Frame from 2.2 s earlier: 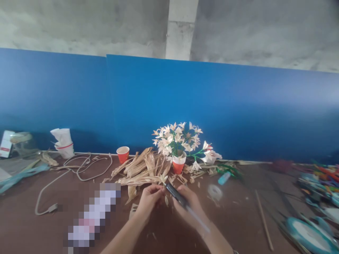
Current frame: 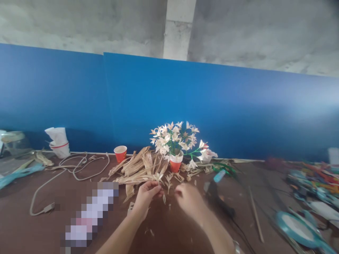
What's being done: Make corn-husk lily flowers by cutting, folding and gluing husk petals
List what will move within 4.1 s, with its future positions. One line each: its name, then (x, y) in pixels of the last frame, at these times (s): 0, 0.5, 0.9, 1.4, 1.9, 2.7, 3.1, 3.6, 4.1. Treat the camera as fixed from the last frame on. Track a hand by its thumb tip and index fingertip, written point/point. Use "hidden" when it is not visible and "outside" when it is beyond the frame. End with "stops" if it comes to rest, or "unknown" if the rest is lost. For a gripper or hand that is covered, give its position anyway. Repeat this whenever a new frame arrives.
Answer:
small cut husk petal: (164, 199) (163, 195) (165, 185) (163, 184) (163, 184) hidden hidden hidden hidden
right hand: (181, 194)/(178, 197) (169, 197)/(165, 198) (168, 185)/(167, 186) (167, 186)/(165, 187) (167, 186)/(165, 188) (167, 188)/(164, 188) (168, 186)/(168, 187) (166, 185)/(168, 191) (166, 185)/(168, 192)

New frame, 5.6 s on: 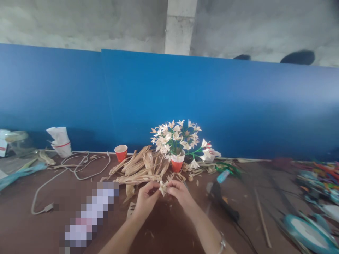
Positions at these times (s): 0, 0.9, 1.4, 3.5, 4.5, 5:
small corn-husk lily flower: (163, 188) (161, 184) (159, 184) (172, 180) stops
left hand: (162, 190)/(163, 190) (158, 188)/(160, 189) (157, 189)/(159, 190) (136, 171)/(141, 179) (147, 179)/(151, 175) (133, 178)/(138, 168)
right hand: (165, 190)/(167, 193) (167, 187)/(166, 186) (161, 195)/(155, 188) (178, 183)/(180, 188) (195, 199)/(190, 193) (197, 201)/(193, 195)

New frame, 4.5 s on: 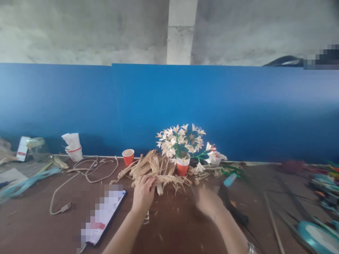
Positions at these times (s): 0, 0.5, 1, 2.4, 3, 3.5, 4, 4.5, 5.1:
dark-handled scissors: (194, 194) (198, 194) (199, 193) (200, 198) (173, 187) (176, 184) (177, 191) (179, 187) (175, 189)
dried corn-husk strip: (151, 181) (149, 181) (147, 181) (146, 170) (154, 179) (158, 187) (161, 183) (165, 183) (152, 179)
left hand: (153, 182)/(158, 178) (140, 182)/(144, 171) (137, 181)/(137, 172) (149, 175)/(147, 174) (160, 181)/(158, 179) (160, 188)/(161, 183) (170, 187)/(169, 190) (165, 182)/(164, 190) (157, 176)/(156, 182)
right hand: (203, 203)/(197, 197) (205, 206)/(200, 200) (204, 200)/(201, 197) (197, 202)/(200, 204) (170, 192)/(168, 190) (168, 191)/(169, 185) (170, 190)/(174, 185) (170, 190)/(175, 185) (168, 191)/(170, 192)

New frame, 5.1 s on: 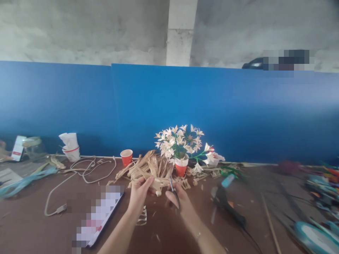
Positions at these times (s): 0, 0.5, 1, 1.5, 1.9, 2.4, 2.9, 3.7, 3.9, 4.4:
dark-handled scissors: (173, 190) (163, 194) (162, 194) (162, 195) (164, 198) (168, 201) (169, 206) stops
right hand: (166, 191)/(168, 192) (161, 203)/(160, 204) (160, 204)/(160, 207) (162, 204)/(161, 207) (164, 207)/(163, 211) (167, 211)/(167, 215) (168, 216)/(165, 218) (168, 215)/(167, 218) (167, 215)/(167, 217) (165, 214)/(165, 213)

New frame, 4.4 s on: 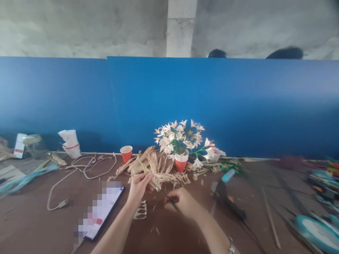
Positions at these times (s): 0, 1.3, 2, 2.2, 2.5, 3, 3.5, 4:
dried corn-husk strip: (147, 172) (144, 175) (145, 174) (145, 175) (146, 175) (150, 176) (151, 177) (153, 178)
left hand: (153, 173)/(154, 179) (152, 173)/(152, 178) (152, 174)/(151, 180) (152, 174)/(151, 180) (151, 172)/(151, 180) (155, 175)/(152, 185) (156, 176)/(151, 186) (158, 178)/(156, 187)
right hand: (165, 209)/(164, 208) (161, 208)/(163, 206) (162, 208)/(163, 208) (162, 208)/(163, 207) (170, 204)/(170, 205) (173, 209)/(172, 210) stops

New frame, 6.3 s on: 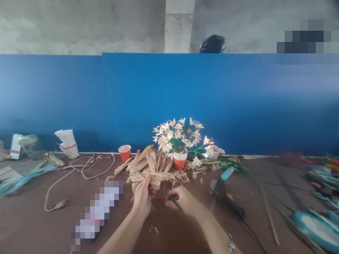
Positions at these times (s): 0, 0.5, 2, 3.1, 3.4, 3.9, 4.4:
dark-handled scissors: (169, 197) (171, 195) (175, 184) (175, 198) (173, 196) (173, 196) (177, 198)
dried corn-husk strip: (148, 181) (147, 180) (160, 180) (156, 178) stops
left hand: (152, 173)/(152, 179) (151, 173)/(150, 177) (162, 181)/(162, 186) (159, 181)/(155, 185) (159, 182)/(157, 186) (160, 183)/(156, 187) (160, 182)/(158, 184)
right hand: (164, 205)/(166, 207) (167, 206)/(167, 205) (167, 191)/(169, 186) (179, 208)/(176, 208) (179, 209)/(176, 209) (180, 209)/(177, 209) (180, 207)/(177, 206)

